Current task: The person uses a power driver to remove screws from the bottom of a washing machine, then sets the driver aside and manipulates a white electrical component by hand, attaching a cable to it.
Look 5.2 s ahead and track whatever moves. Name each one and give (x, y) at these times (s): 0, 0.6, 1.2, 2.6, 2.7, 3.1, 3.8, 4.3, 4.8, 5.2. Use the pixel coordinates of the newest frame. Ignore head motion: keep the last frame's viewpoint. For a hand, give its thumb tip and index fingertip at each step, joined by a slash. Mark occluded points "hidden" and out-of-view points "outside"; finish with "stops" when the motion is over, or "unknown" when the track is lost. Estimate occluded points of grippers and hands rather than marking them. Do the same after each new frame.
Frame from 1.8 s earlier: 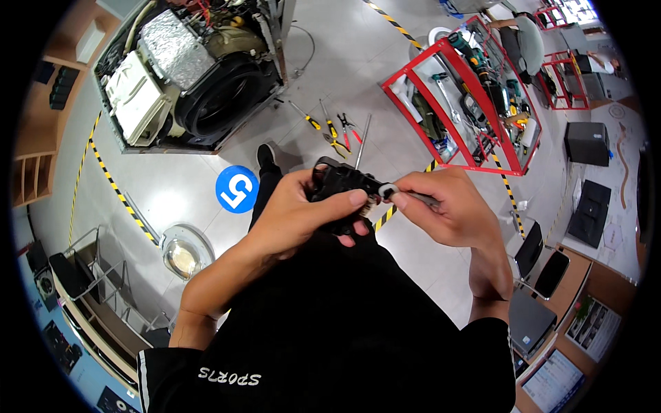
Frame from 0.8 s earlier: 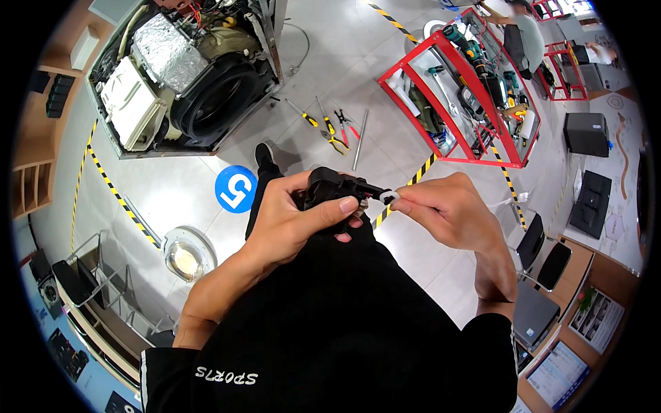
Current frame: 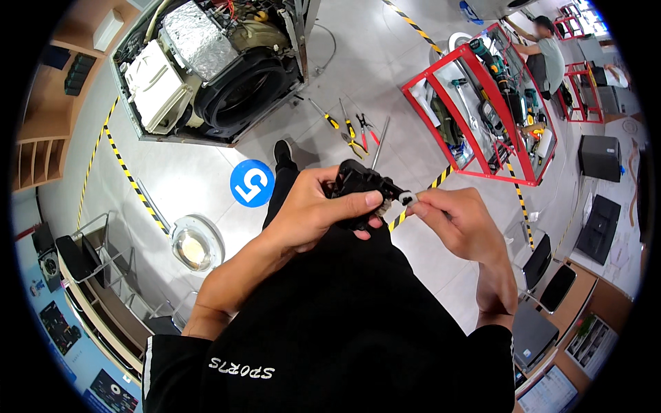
black door lock with white pull strap: (360, 188) (351, 188) (357, 177) (360, 180) (360, 180) (357, 183) (362, 181) (357, 187) (359, 179) (352, 173)
left hand: (377, 198)/(379, 189) (361, 179)/(372, 188) (358, 168)/(378, 172) (368, 192)/(376, 169) (372, 192)/(378, 173) (371, 187)/(379, 177) (370, 184)/(378, 182) (370, 195)/(374, 187) (371, 204)/(367, 172) (368, 193)/(361, 173)
right hand: (417, 212)/(418, 211) (420, 207)/(412, 196) (418, 188)/(414, 168) (408, 199)/(410, 189) (407, 203)/(409, 192) (409, 202)/(410, 195) (413, 203)/(416, 201) (409, 214)/(409, 210) (403, 207)/(392, 194) (393, 211)/(382, 201)

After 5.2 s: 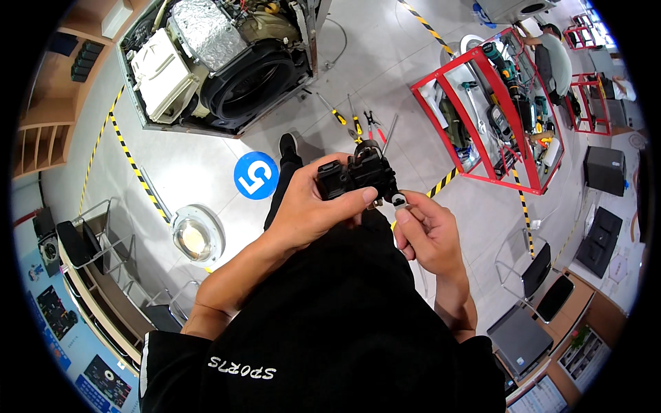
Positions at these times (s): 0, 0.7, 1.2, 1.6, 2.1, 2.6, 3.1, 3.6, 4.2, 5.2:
black door lock with white pull strap: (358, 173) (352, 158) (358, 161) (354, 156) (362, 147) (366, 142) (357, 141) (356, 149) stops
left hand: (374, 195)/(367, 174) (372, 170)/(362, 149) (379, 175)/(367, 144) (366, 157)/(359, 123) (348, 120)/(369, 125) (345, 128)/(367, 123) (367, 146)/(365, 126) (370, 166)/(358, 127) (370, 160)/(357, 126) (367, 158)/(356, 127)
right hand: (399, 214)/(387, 204) (395, 213)/(384, 219) (397, 214)/(385, 217) (395, 208)/(375, 208) (397, 180)/(370, 185) (409, 173)/(380, 178) (394, 181)/(374, 189) (391, 193)/(377, 200) (394, 199)/(381, 206) (393, 193)/(377, 204)

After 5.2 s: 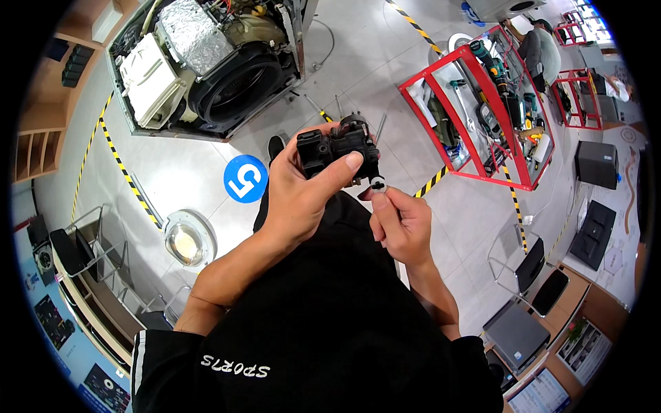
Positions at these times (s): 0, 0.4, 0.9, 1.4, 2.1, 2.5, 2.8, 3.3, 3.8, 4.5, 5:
black door lock with white pull strap: (340, 149) (343, 148) (344, 145) (324, 142) (327, 133) (335, 128) (344, 128) (337, 136) (295, 100) (275, 62) (290, 59)
left hand: (351, 161)/(340, 129) (356, 149)/(349, 132) (338, 135)/(353, 141) (329, 135)/(343, 135) (333, 129)/(344, 127) (341, 119)/(355, 123) (324, 112)/(359, 122) (321, 121)/(346, 127) (281, 93)/(291, 88) (271, 69)/(266, 55) (285, 63)/(280, 52)
right hand: (379, 195)/(363, 206) (378, 194)/(360, 200) (381, 168)/(359, 178) (360, 178)/(343, 193) (364, 174)/(348, 193) (370, 169)/(349, 185) (384, 153)/(355, 167) (372, 159)/(353, 165) (330, 122)/(325, 116) (295, 71)/(296, 70) (295, 66)/(294, 69)

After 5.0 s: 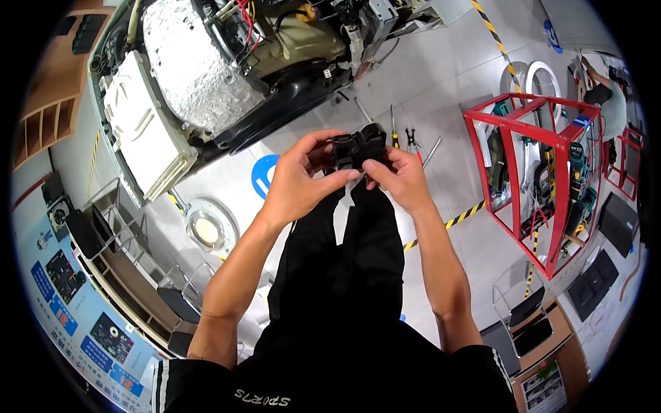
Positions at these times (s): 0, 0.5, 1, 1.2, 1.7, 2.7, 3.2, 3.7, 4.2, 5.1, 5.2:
black door lock with white pull strap: (358, 149) (372, 131) (383, 97) (380, 88) (384, 82) (384, 80) (391, 84) (390, 85) (386, 92) (397, 98) (396, 97)
white wire connector plug: (327, 73) (327, 73) (327, 73) (327, 72) (355, 77) (361, 83) (361, 86) (360, 91) stops
left hand: (352, 171)/(343, 133) (319, 122)/(328, 119) (323, 90)/(322, 72) (324, 79)/(326, 65) (357, 87)/(358, 74) (361, 94)/(365, 81) (363, 97)/(364, 82) (362, 101)/(360, 94) stops
right hand: (365, 166)/(360, 158) (387, 134)/(379, 142) (396, 105)/(386, 114) (391, 97)/(377, 103) (393, 91)/(380, 92) (393, 88)/(380, 89) (394, 92)/(391, 90) (397, 94)/(390, 94) (394, 101)/(381, 100) (405, 102)/(384, 86) (404, 102)/(385, 87)

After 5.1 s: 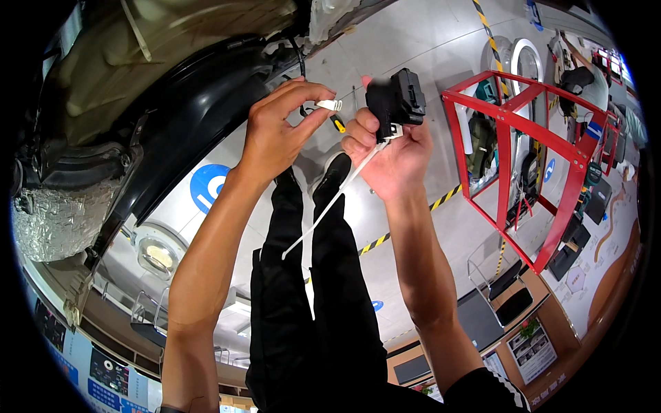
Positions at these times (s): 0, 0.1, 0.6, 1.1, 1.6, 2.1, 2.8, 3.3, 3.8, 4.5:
black door lock with white pull strap: (396, 102) (393, 101) (374, 84) (363, 75) (366, 75) (367, 81) (377, 89) (378, 93) (375, 88) (370, 87)
white wire connector plug: (330, 105) (330, 106) (324, 94) (318, 75) (327, 95) (322, 98) (334, 103) (336, 105) (337, 99) (331, 99)
left hand: (326, 112)/(327, 99) (325, 113)/(326, 100) (317, 106)/(321, 85) (320, 89)/(320, 61) (324, 105)/(324, 90) (320, 109)/(316, 87) (321, 114)/(326, 95) (327, 115)/(331, 98) (331, 108)/(332, 93) (326, 110)/(324, 94)
right hand: (409, 109)/(371, 81) (407, 110)/(373, 82) (386, 101)/(380, 80) (378, 89)/(371, 84) (380, 89)/(367, 85) (380, 94)/(373, 92) (380, 103)/(376, 98) (381, 106)/(378, 100) (381, 101)/(376, 94) (381, 99)/(380, 85)

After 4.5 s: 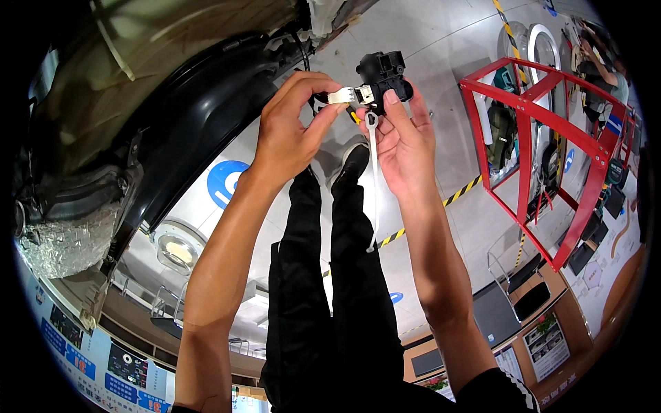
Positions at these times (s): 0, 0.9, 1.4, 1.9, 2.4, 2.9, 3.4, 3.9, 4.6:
black door lock with white pull strap: (383, 81) (403, 89) (387, 76) (391, 72) (390, 70) (394, 70) (394, 69) (390, 62) (390, 63)
white wire connector plug: (342, 96) (343, 86) (346, 84) (348, 83) (353, 78) (358, 79) (360, 77) (350, 72) (350, 73)
left hand: (338, 107)/(334, 91) (334, 90)/(340, 77) (337, 83)/(338, 72) (343, 78)/(339, 74) (348, 76)/(342, 72) (352, 77)/(342, 74) (351, 82)/(348, 62) (338, 85)/(336, 67) (336, 83)/(340, 66)
right hand: (395, 94)/(394, 78) (416, 104)/(386, 78) (404, 88)/(389, 79) (399, 84)/(401, 75) (392, 84)/(403, 67) (394, 86)/(405, 69) (393, 83)/(402, 68) (388, 76)/(399, 62) (391, 70)/(382, 69)

